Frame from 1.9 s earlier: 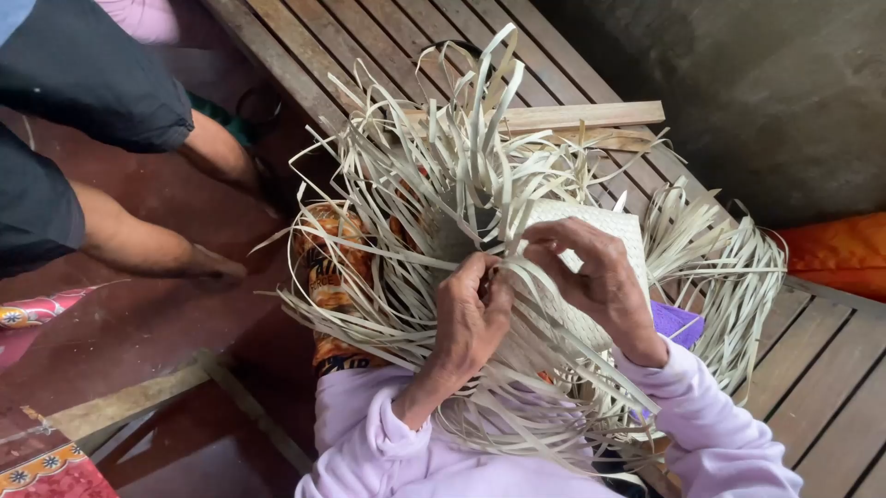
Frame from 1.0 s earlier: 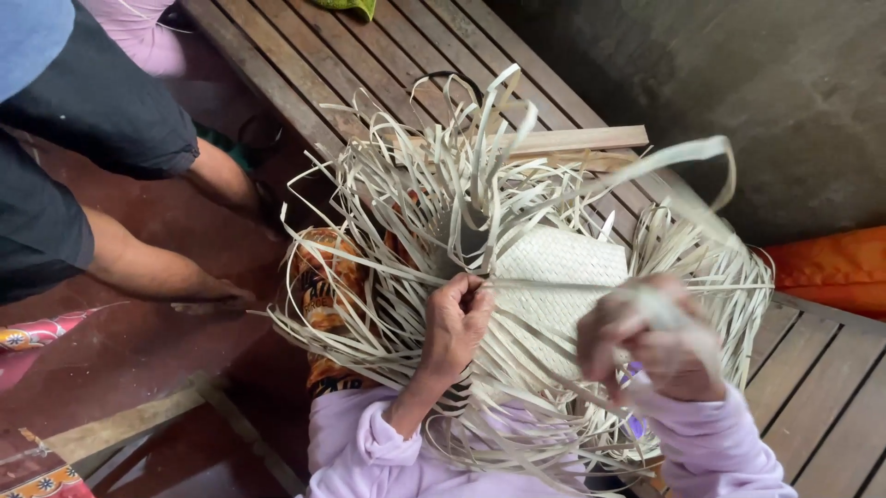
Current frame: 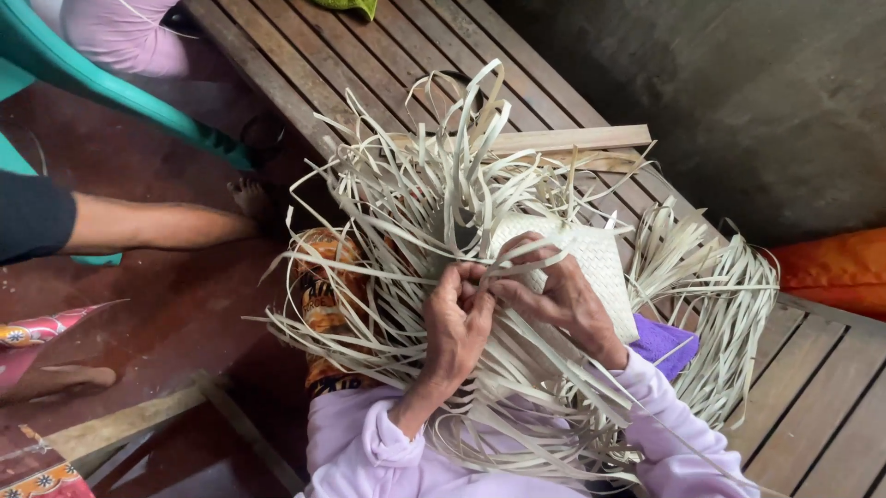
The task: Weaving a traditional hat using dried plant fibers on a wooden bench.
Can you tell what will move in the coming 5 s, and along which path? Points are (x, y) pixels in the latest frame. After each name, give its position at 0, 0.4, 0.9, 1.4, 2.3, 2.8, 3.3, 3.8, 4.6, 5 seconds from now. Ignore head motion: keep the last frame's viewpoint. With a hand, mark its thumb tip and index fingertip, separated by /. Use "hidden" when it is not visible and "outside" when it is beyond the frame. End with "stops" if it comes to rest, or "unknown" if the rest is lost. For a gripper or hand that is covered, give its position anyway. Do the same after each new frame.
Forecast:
left hand: (496, 283)/(496, 279) (488, 268)/(487, 274) (442, 260)/(446, 268) (412, 261)/(319, 229) (482, 306)/(479, 319) (494, 294)/(498, 298) (497, 300)/(503, 306) (504, 315)/(505, 313) (499, 314)/(505, 320) (486, 297)/(500, 311)
right hand: (490, 288)/(491, 277) (728, 324)/(691, 323) (511, 326)/(515, 265) (500, 333)/(494, 298) (486, 311)/(473, 285) (510, 315)/(508, 320) (506, 328)/(504, 331) (519, 345)/(536, 349) (533, 278)/(517, 304) (511, 294)/(502, 294)

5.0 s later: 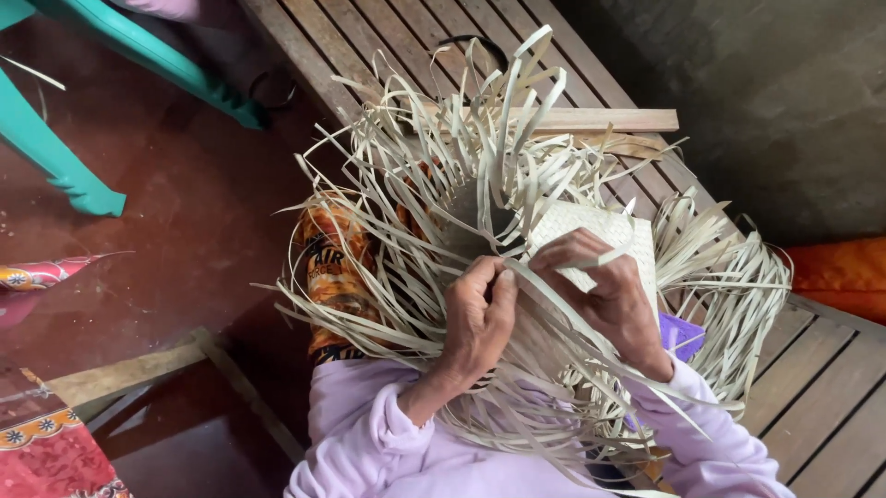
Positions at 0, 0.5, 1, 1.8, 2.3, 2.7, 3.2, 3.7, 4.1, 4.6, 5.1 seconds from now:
partly woven straw hat with loose fiber ends: (534, 263) (535, 261) (539, 266) (533, 264) (537, 265) (534, 261) (537, 261) (539, 262) (539, 260) (537, 271) (492, 251)
left hand: (510, 274)/(522, 290) (510, 268)/(519, 279) (529, 295)/(530, 291) (524, 260)/(533, 280) (522, 265)/(522, 288) (521, 272)/(534, 262) (524, 269)/(534, 275) (505, 252)/(502, 285) (517, 256)/(491, 280) (520, 247)/(527, 258) (428, 268)/(428, 279)
right hand: (539, 273)/(530, 272) (562, 298)/(549, 298) (540, 268)/(545, 292) (550, 295)/(547, 293) (597, 274)/(582, 260) (527, 259)/(514, 251) (534, 288)/(534, 276) (793, 377)/(773, 362) (524, 335)/(532, 287) (502, 330)/(504, 350) (481, 326)/(470, 299)

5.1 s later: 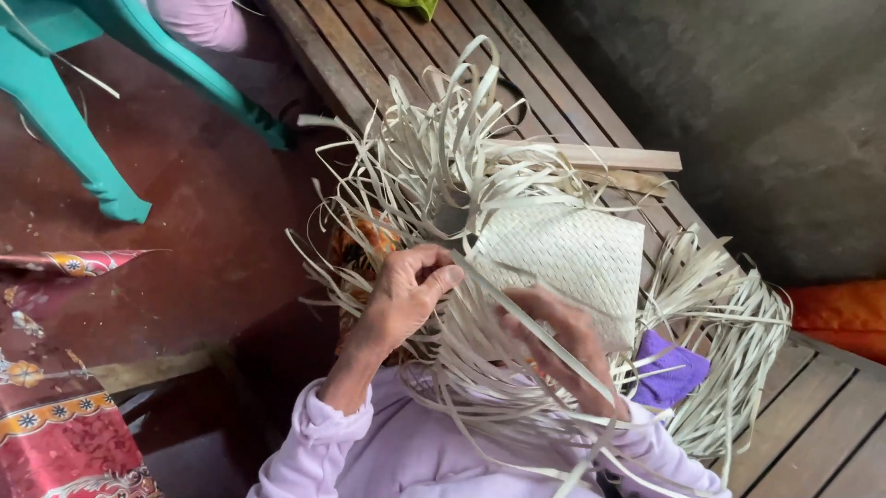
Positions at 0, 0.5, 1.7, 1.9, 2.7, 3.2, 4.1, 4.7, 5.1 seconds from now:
partly woven straw hat with loose fiber ends: (521, 257) (511, 264) (519, 275) (522, 277) (517, 268) (519, 260) (526, 263) (532, 264) (534, 262)
left hand: (460, 271)/(460, 282) (440, 280)/(455, 287) (472, 290)/(474, 304) (470, 290)/(483, 307) (461, 292)/(474, 283) (472, 272)/(488, 274) (491, 280)/(502, 291) (498, 270)/(502, 286) (515, 263)/(513, 285)
right hand: (510, 324)/(498, 301) (506, 287)/(501, 248) (494, 322)/(476, 310) (494, 315)/(479, 308) (480, 268)/(483, 263) (496, 295)/(487, 291) (511, 250)/(512, 249) (523, 296)/(527, 292) (512, 273)/(519, 274)

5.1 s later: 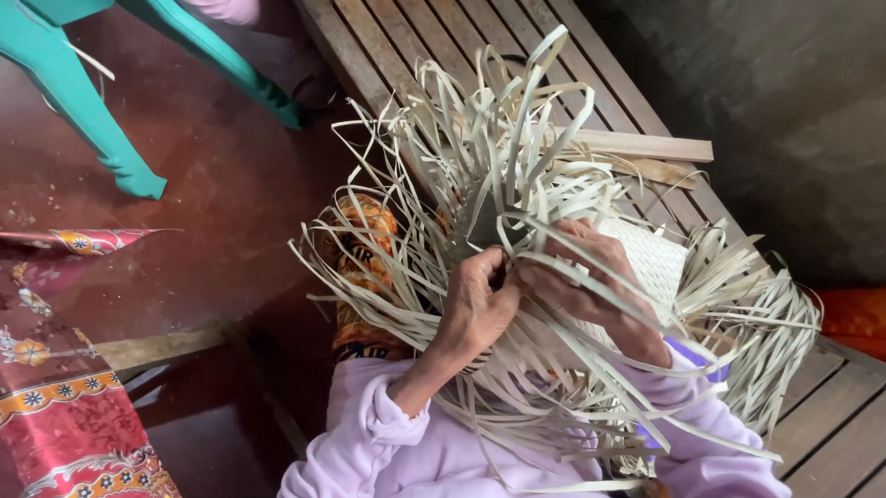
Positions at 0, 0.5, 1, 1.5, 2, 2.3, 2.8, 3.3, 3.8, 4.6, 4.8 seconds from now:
partly woven straw hat with loose fiber ends: (551, 263) (556, 255) (557, 260) (555, 259) (574, 253) (603, 231) (625, 143) (550, 254) (536, 259) (546, 233) (552, 229)
left hand: (531, 263)/(527, 286) (523, 263)/(505, 288) (439, 323)/(442, 290) (497, 290)/(480, 262) (573, 221)/(565, 237) (587, 201)/(598, 206) (549, 264)/(524, 275) (486, 305)/(470, 326) (503, 302)/(517, 305) (545, 264)/(536, 279) (546, 261)/(532, 276)
right hand: (527, 275)/(535, 277) (541, 319)/(554, 241) (561, 298)/(549, 255) (538, 316)/(551, 277) (495, 395)/(520, 332) (496, 345)/(524, 339) (534, 247)/(544, 234) (651, 220)/(633, 215) (600, 214)/(589, 204) (609, 226)/(608, 215) (608, 221)/(606, 211)

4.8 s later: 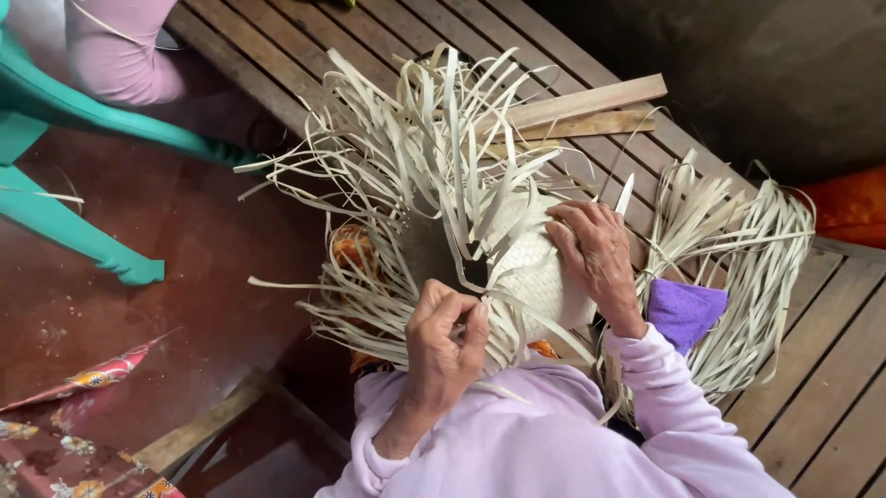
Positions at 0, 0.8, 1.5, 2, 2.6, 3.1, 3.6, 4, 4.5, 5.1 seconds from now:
partly woven straw hat with loose fiber ends: (493, 257) (498, 259) (488, 249) (492, 245) (496, 248) (487, 248) stops
left hand: (484, 306)/(479, 318) (489, 324)/(487, 327) (479, 300)/(480, 300) (479, 298)/(483, 306) (489, 297)/(492, 305) (495, 297)/(489, 300) (468, 281)/(475, 284) (464, 275)/(473, 287) (466, 277)/(474, 279) (480, 290)/(484, 285)
right hand: (548, 226)/(548, 212) (496, 325)/(491, 315) (504, 323)/(497, 325) (521, 353)/(511, 348) (502, 321)/(514, 320) (493, 290)/(499, 302) (490, 271)/(475, 255) (488, 276)/(474, 260) (502, 291)/(493, 292) (501, 287)/(500, 298)

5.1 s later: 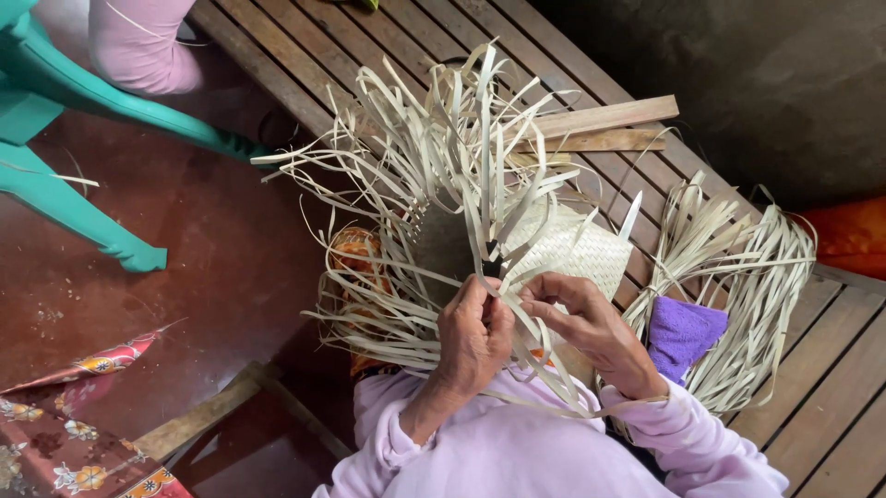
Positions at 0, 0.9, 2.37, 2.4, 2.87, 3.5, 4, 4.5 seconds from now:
partly woven straw hat with loose fiber ends: (509, 255) (501, 256) (529, 221) (526, 220) (533, 229) (527, 223) (523, 229) (516, 232)
left hand: (497, 299)/(502, 295) (476, 275)/(482, 281) (531, 248)/(535, 247) (526, 252)/(533, 249) (508, 276)/(524, 276) (510, 277)/(507, 274) (499, 274)/(503, 275) (500, 272)/(498, 280)
right hand: (521, 298)/(518, 309) (600, 249)/(582, 251) (599, 229)/(602, 221) (594, 236)/(595, 230) (524, 284)/(525, 275) (531, 306)/(509, 318) (550, 366)/(540, 390) (546, 289)/(538, 280)

